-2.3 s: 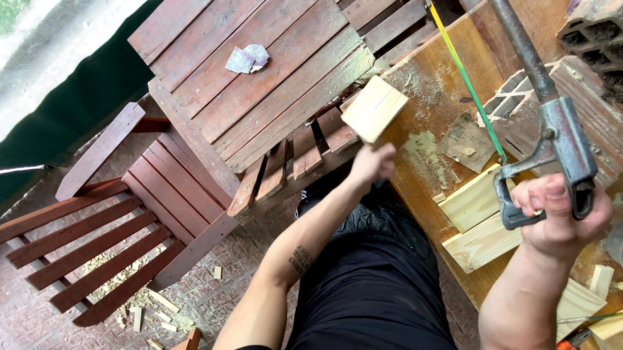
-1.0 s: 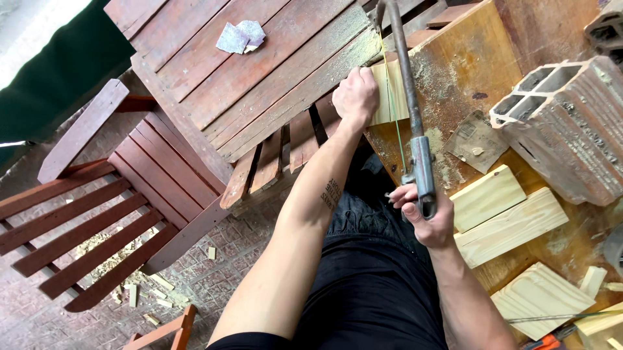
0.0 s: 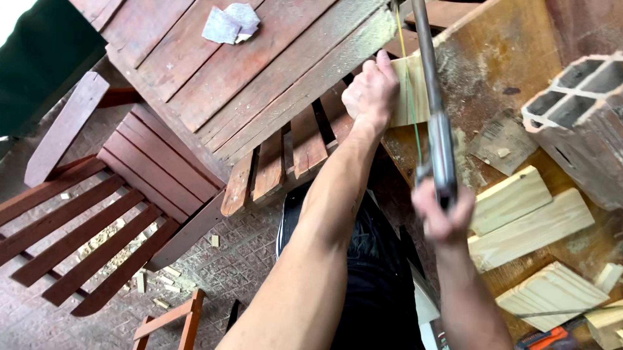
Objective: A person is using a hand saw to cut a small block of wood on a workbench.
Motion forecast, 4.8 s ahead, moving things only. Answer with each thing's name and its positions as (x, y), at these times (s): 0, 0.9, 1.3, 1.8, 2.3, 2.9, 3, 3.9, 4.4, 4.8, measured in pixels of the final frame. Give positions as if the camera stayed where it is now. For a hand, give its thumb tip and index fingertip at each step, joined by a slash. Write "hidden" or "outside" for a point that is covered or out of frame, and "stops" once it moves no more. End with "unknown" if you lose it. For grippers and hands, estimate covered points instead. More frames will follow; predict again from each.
metal hacksaw with green-yellow blade: (436, 112) (445, 124) (428, 49) (425, 33) (420, 23) (421, 62) (436, 61) outside outside (476, 28)
small square wood block: (405, 91) (412, 87) (409, 87) (406, 86) (402, 73) (407, 79) (412, 79) (426, 50) (429, 53) (433, 65)
left hand: (381, 52)/(382, 80) (393, 55)/(382, 76) (392, 55)/(382, 77) (384, 55)/(387, 77) (382, 54)/(383, 76) (393, 46)/(383, 68) (389, 44)/(390, 68) (409, 30)/(406, 59) (410, 34)/(412, 65) (408, 30)/(407, 58)
right hand: (421, 189)/(422, 209) (423, 208)/(434, 234) (411, 126)/(415, 151) (412, 108)/(414, 122) (406, 90)/(409, 102) (401, 143)/(409, 171) (417, 145)/(423, 165) (439, 57)/(441, 70) (437, 65)/(442, 84) (466, 115)/(476, 142)

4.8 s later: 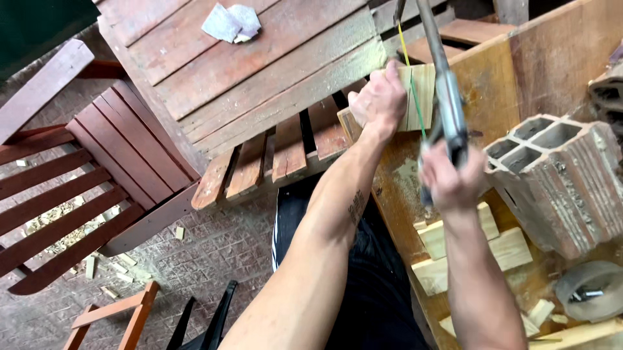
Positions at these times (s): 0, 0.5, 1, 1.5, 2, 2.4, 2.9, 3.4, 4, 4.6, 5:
metal hacksaw with green-yellow blade: (444, 76) (447, 108) (455, 126) (443, 50) (444, 38) (438, 45) (441, 46) (428, 24) (451, 123) (450, 118) (448, 103)
small square wood block: (411, 97) (413, 94) (412, 95) (413, 91) (413, 99) (410, 103) (408, 101) (400, 75) (408, 82) stops
left hand: (392, 63)/(389, 86) (392, 60)/(393, 84) (390, 61)/(390, 86) (398, 62)/(393, 88) (406, 71)/(402, 79) (410, 85)/(415, 73) (408, 74)/(405, 66) (392, 68)/(379, 86) (397, 65)/(383, 86) (395, 69)/(387, 93) (395, 66)/(390, 93)
right hand: (428, 150)/(433, 175) (427, 190)/(434, 209) (435, 214)/(443, 236) (416, 112)/(419, 128) (431, 106)/(435, 126) (420, 115)/(422, 133) (420, 115)/(428, 129) (407, 95)/(414, 110) (428, 204)/(435, 232) (427, 204)/(432, 220) (427, 188)/(433, 209)

